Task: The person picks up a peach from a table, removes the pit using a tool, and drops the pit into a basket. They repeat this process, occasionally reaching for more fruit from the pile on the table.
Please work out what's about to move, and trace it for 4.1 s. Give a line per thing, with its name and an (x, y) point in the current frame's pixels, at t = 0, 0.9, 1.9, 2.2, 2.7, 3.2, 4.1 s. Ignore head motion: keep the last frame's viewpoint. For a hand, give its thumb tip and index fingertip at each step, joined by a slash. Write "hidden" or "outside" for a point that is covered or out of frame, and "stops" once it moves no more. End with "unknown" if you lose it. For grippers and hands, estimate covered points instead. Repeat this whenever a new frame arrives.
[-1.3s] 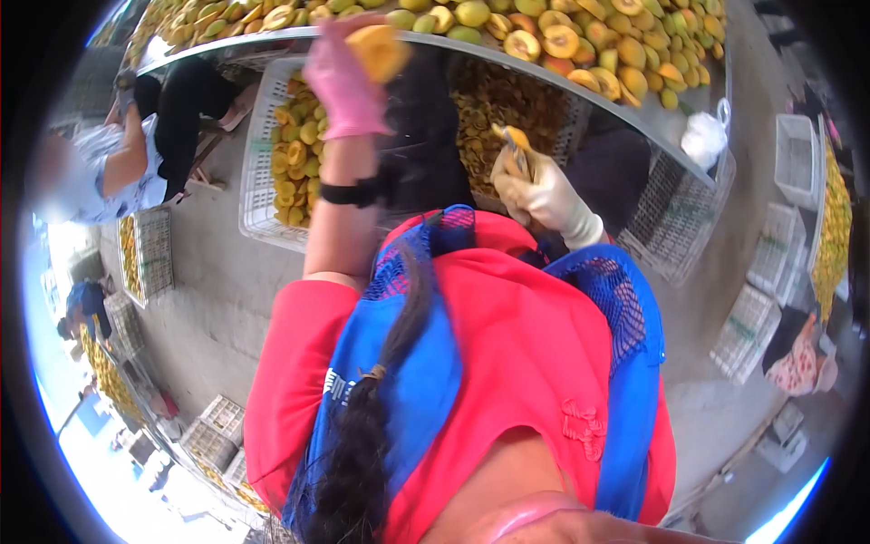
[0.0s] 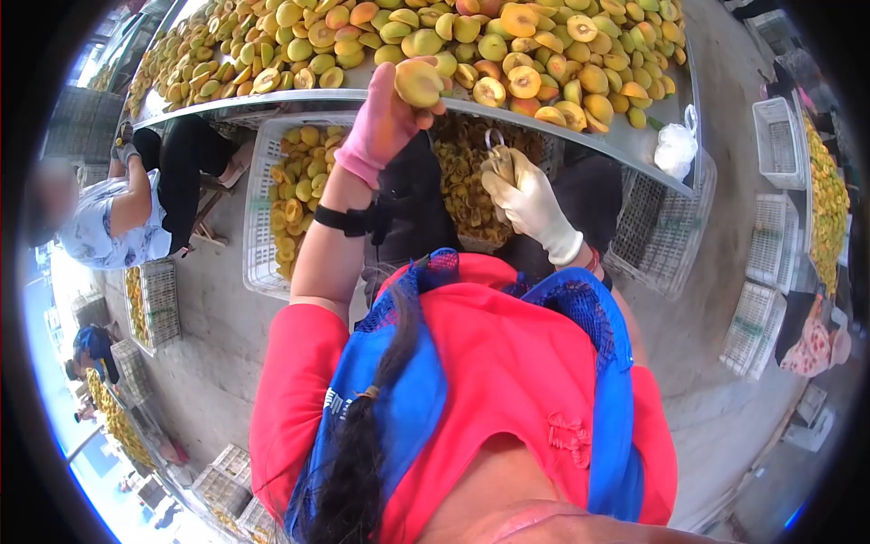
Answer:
metal pitting tool with wooden handle: (499, 159) (507, 174) (491, 177) (493, 185) (466, 199) (483, 182) (494, 191)
yellow-green peach half: (419, 83) (479, 133) (484, 143) (488, 151) (421, 122) hidden hidden
left hand: (383, 62)/(434, 63) (469, 115)/(486, 101) (460, 113)/(501, 122) (470, 107)/(510, 141) (377, 90)/(429, 95) (307, 95)/(293, 93) (422, 72)/(414, 71)
right hand: (485, 176)/(488, 173) (486, 188)/(493, 192) (470, 198)/(479, 205) (476, 209)/(489, 216) (459, 223)/(471, 226) (470, 199)/(476, 204) (479, 200)/(487, 205)

